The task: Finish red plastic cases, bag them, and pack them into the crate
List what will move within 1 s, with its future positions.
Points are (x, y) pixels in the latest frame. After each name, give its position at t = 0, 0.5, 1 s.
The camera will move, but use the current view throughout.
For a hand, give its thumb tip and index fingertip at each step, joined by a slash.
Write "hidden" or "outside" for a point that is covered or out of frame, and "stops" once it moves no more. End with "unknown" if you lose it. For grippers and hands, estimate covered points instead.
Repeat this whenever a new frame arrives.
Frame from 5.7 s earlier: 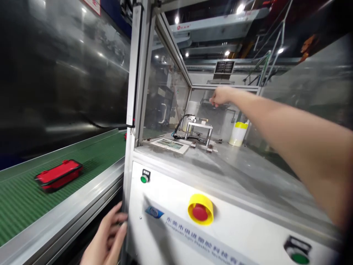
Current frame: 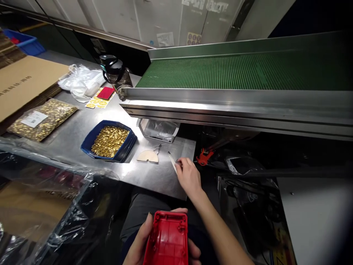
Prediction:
red plastic case: (168, 240) (152, 247) (147, 253)
left hand: (155, 207)/(180, 206) (133, 223)/(172, 217) (133, 222)/(170, 219)
right hand: (179, 165)/(177, 163) (152, 149)/(157, 147) (160, 154)/(160, 152)

